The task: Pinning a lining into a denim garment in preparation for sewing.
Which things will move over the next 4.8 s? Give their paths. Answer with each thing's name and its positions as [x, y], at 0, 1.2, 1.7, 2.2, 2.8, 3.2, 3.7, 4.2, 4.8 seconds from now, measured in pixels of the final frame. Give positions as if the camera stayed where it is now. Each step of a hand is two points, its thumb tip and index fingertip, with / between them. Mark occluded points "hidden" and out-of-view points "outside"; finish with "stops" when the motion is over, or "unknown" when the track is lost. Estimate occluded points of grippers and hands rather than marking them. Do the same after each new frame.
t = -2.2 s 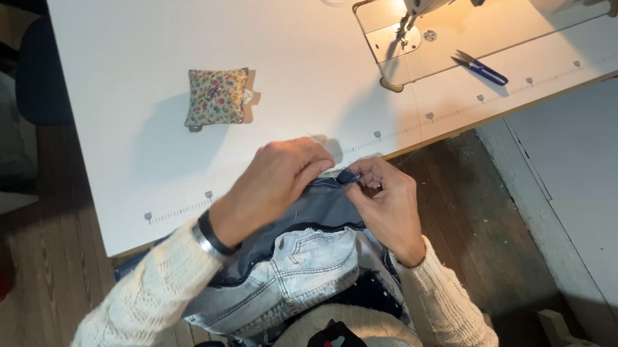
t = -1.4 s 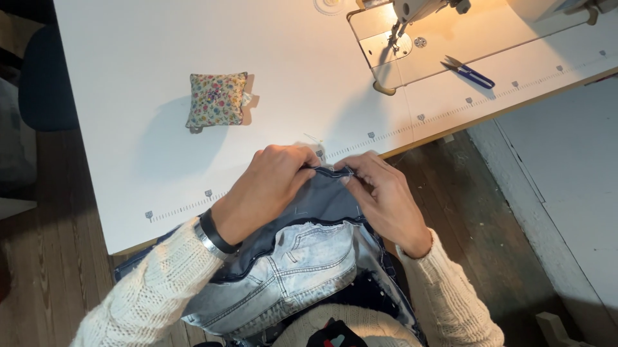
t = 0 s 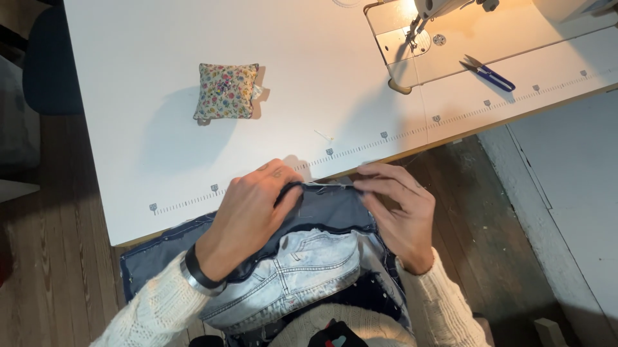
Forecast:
denim garment with dark lining: [297, 253] [308, 280] outside outside [233, 295] [240, 316] [255, 335] [272, 312] [256, 315]
left hand: [298, 189]/[302, 189] [274, 244]/[272, 239] outside [195, 339]/[186, 341] [201, 242]/[204, 226] [216, 239]/[223, 233] [271, 259]/[224, 227] [277, 260]/[266, 261] [243, 232]/[244, 228]
right hand: [360, 188]/[354, 185] [374, 237]/[370, 218] unknown

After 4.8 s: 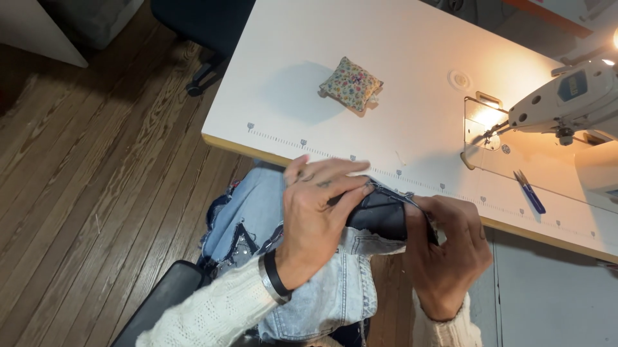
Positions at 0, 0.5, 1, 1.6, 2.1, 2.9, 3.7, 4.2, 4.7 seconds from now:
denim garment with dark lining: [333, 265] [372, 274] [385, 275] [391, 233] [399, 210] [399, 198] [403, 205] [401, 212] [422, 218]
left hand: [368, 193]/[374, 190] [418, 191]/[420, 183] [436, 197]/[451, 192] [437, 167]/[440, 164] [423, 159]/[426, 160] [425, 143]/[428, 141] [414, 166]/[418, 160] [420, 171]/[417, 164] [452, 174]/[448, 170]
right hand: [411, 206]/[421, 203] [467, 226]/[485, 221] [479, 228]/[499, 209] [472, 191]/[469, 182] [449, 182]/[447, 176] [441, 153]/[444, 154] [455, 156]/[457, 150] [437, 193]/[462, 165] [459, 202]/[481, 190]

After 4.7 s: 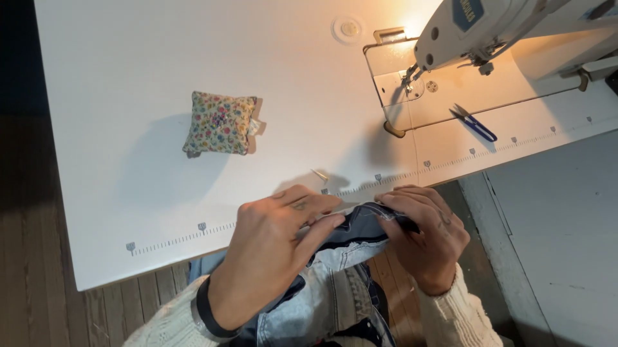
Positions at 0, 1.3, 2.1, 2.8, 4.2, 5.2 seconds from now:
denim garment with dark lining: [328, 278] [321, 272] outside outside outside outside
left hand: [336, 222]/[335, 209] [329, 194]/[336, 186] outside outside [196, 320]/[200, 338] outside/[125, 343]
right hand: [372, 216]/[386, 202] [378, 220]/[380, 195] outside outside [258, 256]/[263, 213] [367, 272]/[363, 253]

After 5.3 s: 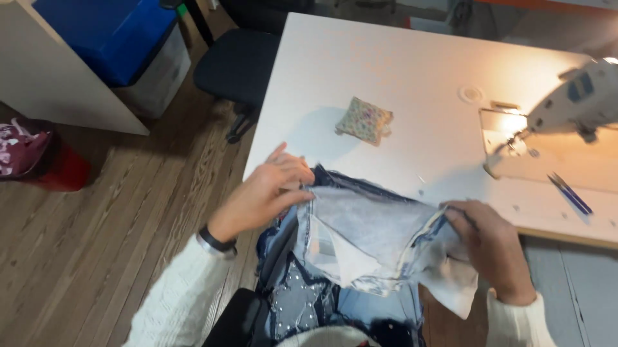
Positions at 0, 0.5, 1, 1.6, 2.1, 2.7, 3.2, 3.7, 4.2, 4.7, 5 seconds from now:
denim garment with dark lining: [362, 251] [333, 221] [335, 218] [347, 235] [334, 243] [330, 249] [337, 252] [349, 248] [345, 236] [360, 234] [358, 233]
left hand: [312, 202]/[313, 191] [304, 195]/[307, 188] [310, 195]/[313, 184] [317, 198]/[315, 201] [308, 207]/[308, 209] [305, 219]/[303, 215] [319, 231]/[322, 223] [315, 229]/[314, 223] [319, 219]/[320, 212] stops
right hand: [447, 220]/[445, 205] [335, 199]/[337, 182] [337, 191]/[330, 180] [342, 219]/[341, 195] [330, 217]/[324, 210] [325, 225]/[318, 220] [328, 230]/[325, 223] [357, 228]/[357, 223] [355, 215]/[357, 213] [426, 190]/[431, 178] [430, 184]/[432, 179]

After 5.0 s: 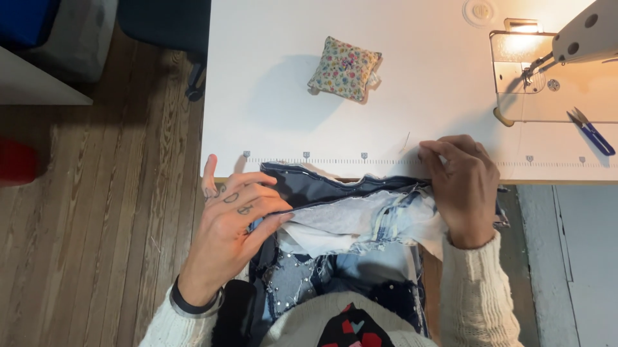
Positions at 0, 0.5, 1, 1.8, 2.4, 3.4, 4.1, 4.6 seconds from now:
denim garment with dark lining: [343, 234] [339, 233] [340, 231] [313, 242] [316, 242] [322, 244] [319, 239] [303, 238]
straight sewing pin: [406, 141] [407, 134] [409, 127] hidden hidden [319, 218] [312, 211] hidden
left hand: [290, 221]/[291, 217] [292, 223]/[293, 218] [291, 228]/[293, 222] [286, 222]/[281, 225] [290, 224]/[290, 226] [304, 226]/[310, 224] [296, 220]/[302, 218] [274, 227]/[250, 195]
right hand: [425, 151]/[426, 145] [410, 142]/[412, 142] [409, 138]/[412, 136] [319, 225]/[325, 216] [312, 220]/[317, 211] [320, 217]/[320, 215] [328, 218]/[331, 201] [322, 229]/[316, 220]

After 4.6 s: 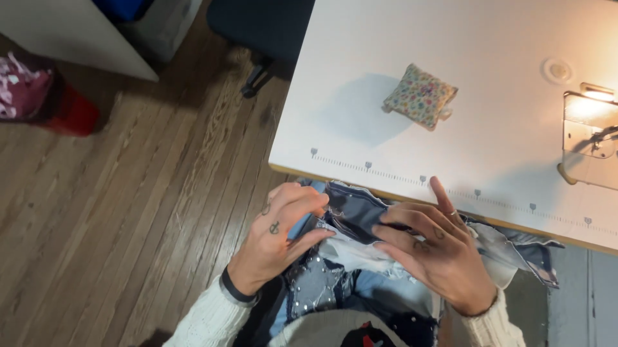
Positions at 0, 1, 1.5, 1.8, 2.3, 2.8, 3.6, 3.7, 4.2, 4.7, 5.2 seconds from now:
denim garment with dark lining: [362, 253] [347, 266] [352, 275] [351, 275] [365, 297] outside outside outside outside outside outside
left hand: [334, 235]/[325, 200] [305, 240]/[309, 239] [325, 252]/[330, 249] [331, 254]/[335, 250] [342, 267]/[350, 267] [340, 318]/[352, 320] outside outside outside outside outside
right hand: [377, 247]/[376, 237] [348, 282]/[347, 271] [352, 291]/[368, 271] [348, 288]/[355, 273] [364, 311]/[375, 306] outside outside outside outside outside outside

